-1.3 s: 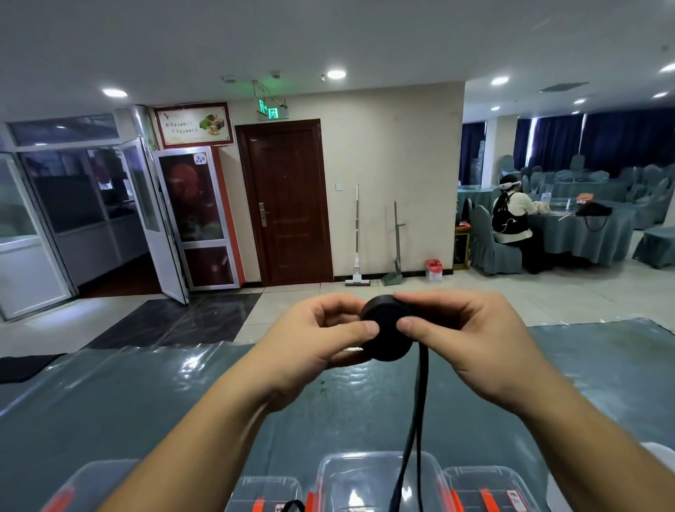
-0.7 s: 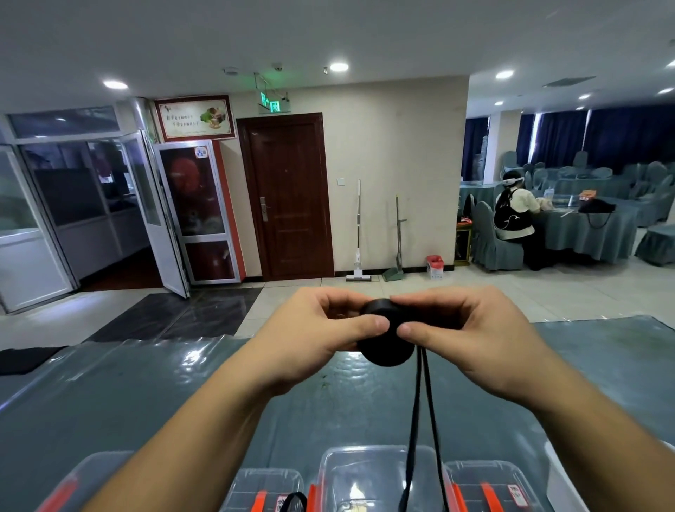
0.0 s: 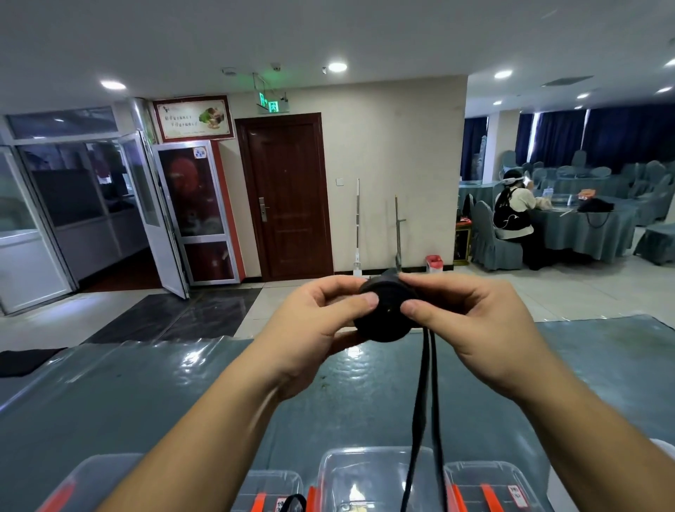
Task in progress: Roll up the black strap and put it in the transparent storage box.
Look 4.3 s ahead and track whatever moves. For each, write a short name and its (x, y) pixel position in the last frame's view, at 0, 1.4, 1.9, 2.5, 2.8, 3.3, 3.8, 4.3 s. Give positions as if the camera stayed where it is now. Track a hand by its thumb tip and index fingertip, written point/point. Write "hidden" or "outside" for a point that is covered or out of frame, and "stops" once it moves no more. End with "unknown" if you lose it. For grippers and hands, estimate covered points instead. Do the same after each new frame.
black strap: (386, 312) (391, 325) (389, 320) (393, 305) (397, 325) (397, 318) (399, 317) (396, 327)
left hand: (377, 298)/(379, 288) (384, 309)/(388, 293) (384, 306)/(388, 293) (382, 283)/(391, 284) (386, 308)/(393, 297) (395, 301)/(396, 290) (395, 305)/(393, 292) (390, 298)/(399, 296)
right hand: (405, 306)/(401, 273) (400, 309)/(389, 276) (400, 304)/(395, 273) (415, 297)/(413, 263) (412, 310)/(408, 273) (415, 303)/(411, 270) (433, 295)/(421, 267) (414, 304)/(407, 279)

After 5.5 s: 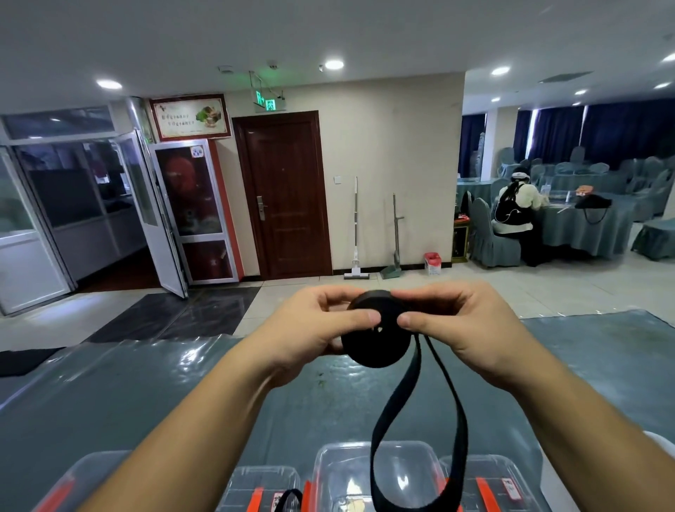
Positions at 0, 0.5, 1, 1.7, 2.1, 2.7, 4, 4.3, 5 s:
black strap: (378, 331) (377, 328) (375, 322) (384, 305) (384, 321) (390, 330) (390, 333) (391, 323) (400, 337)
left hand: (377, 313)/(384, 304) (374, 305)/(381, 299) (368, 297)/(378, 293) (373, 292)/(380, 283) (382, 296)/(389, 289) (378, 299)/(385, 296) (387, 298)/(395, 298) (382, 287)/(391, 287) (392, 304)/(401, 301)
right hand: (400, 321)/(389, 289) (400, 314)/(393, 285) (393, 308)/(385, 279) (422, 295)/(413, 268) (419, 302)/(409, 276) (416, 312)/(407, 282) (421, 315)/(408, 288) (424, 304)/(415, 281) (428, 307)/(418, 284)

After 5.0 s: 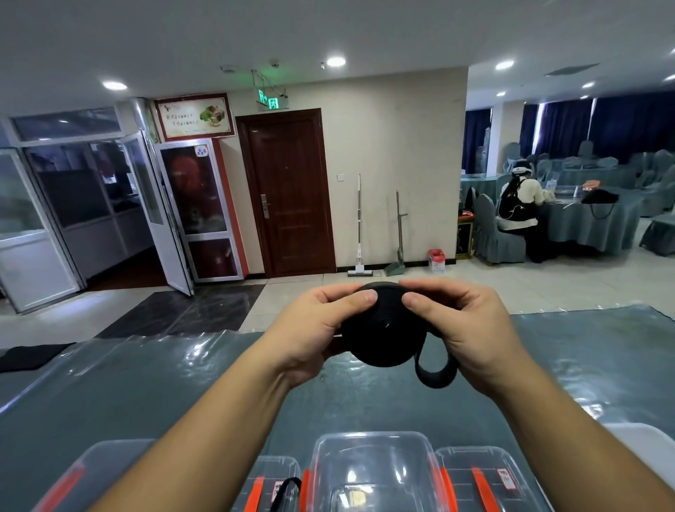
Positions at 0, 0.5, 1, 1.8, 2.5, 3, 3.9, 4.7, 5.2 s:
black strap: (384, 325) (384, 322) (390, 327) (398, 358) (380, 443) (373, 490) (378, 511) (379, 511) (378, 488)
left hand: (376, 294)/(387, 291) (374, 298)/(384, 293) (378, 300)/(389, 300) (389, 337)/(396, 340) (371, 426)/(372, 425) (362, 478)/(358, 472) (364, 496)/(355, 496) (365, 499)/outside (369, 495)/(371, 502)
right hand: (409, 295)/(401, 275) (419, 301)/(410, 282) (428, 301)/(415, 285) (429, 355)/(430, 337) (398, 433)/(399, 429) (387, 471)/(384, 469) (389, 489)/(389, 487) (388, 485)/(394, 500) (390, 486)/(391, 496)

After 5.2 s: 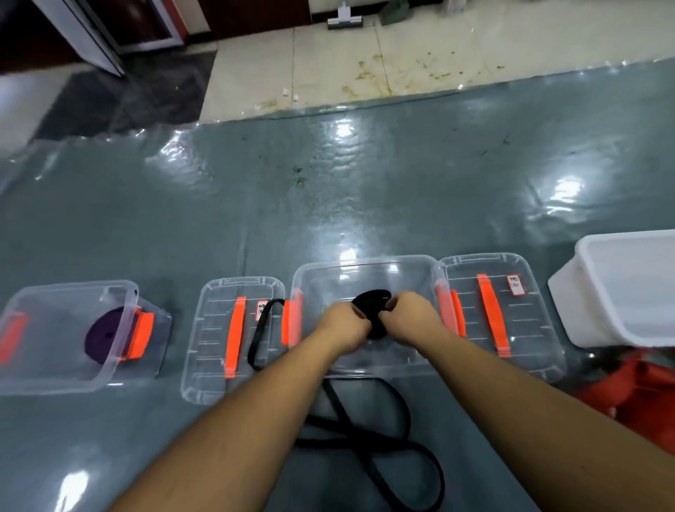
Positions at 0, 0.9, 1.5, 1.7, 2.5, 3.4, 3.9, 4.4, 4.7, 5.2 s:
black strap: (356, 435) (360, 447) (343, 429) (332, 433) hidden hidden hidden hidden hidden hidden
left hand: (364, 326)/(365, 331) (348, 458)/(351, 455) (343, 426)/(344, 402) (348, 417)/(353, 399) unknown
right hand: (388, 315)/(389, 322) (423, 452)/(419, 438) (371, 421)/(371, 415) (353, 418)/(350, 411) unknown

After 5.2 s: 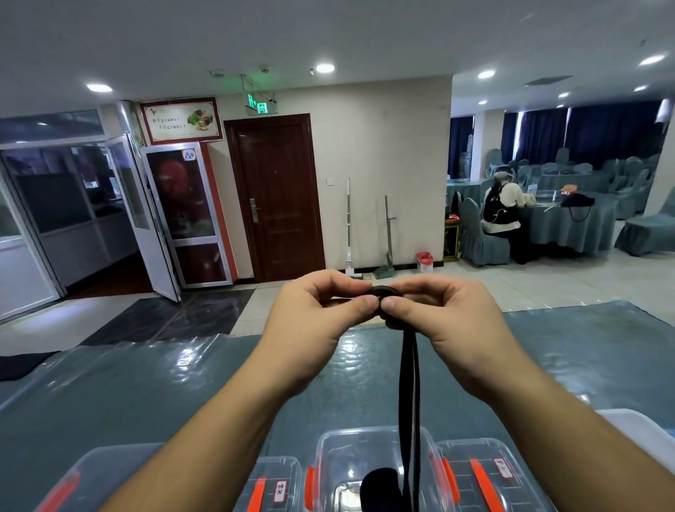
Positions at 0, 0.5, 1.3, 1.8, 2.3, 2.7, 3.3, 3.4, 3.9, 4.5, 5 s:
black strap: (390, 307) (378, 301) (378, 306) (378, 297) (376, 296) (368, 304) (371, 293) (373, 300) (378, 312) stops
left hand: (371, 304)/(367, 294) (367, 305)/(363, 298) (367, 301)/(374, 300) (369, 300)/(376, 292) (364, 303)/(372, 293) (368, 305)/(373, 293) (364, 295)/(365, 284) (369, 302)/(370, 293) (373, 311)/(379, 303) (372, 311)/(378, 301) (373, 303)/(378, 295)
right hand: (383, 305)/(382, 289) (381, 299)/(381, 278) (381, 312)/(381, 294) (384, 308)/(383, 276) (385, 301)/(384, 272) (380, 307)/(379, 282) (380, 296)/(378, 272) (382, 298)/(375, 276) (388, 310)/(378, 284) stops

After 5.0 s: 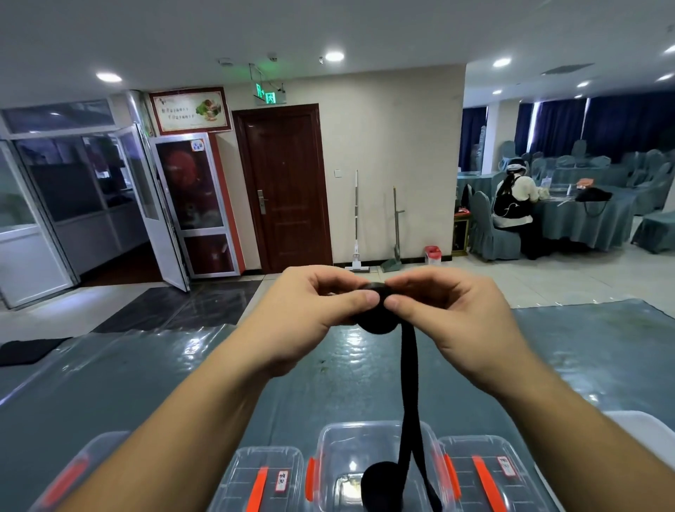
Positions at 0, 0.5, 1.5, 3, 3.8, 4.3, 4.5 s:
black strap: (380, 309) (383, 303) (380, 312) (379, 315) (383, 307) (381, 309) (378, 323)
right hand: (391, 302)/(385, 280) (399, 302)/(395, 275) (397, 304)/(390, 278) (395, 312)/(386, 297) (398, 307)/(387, 293) (398, 306)/(384, 292) (397, 316)/(381, 306)

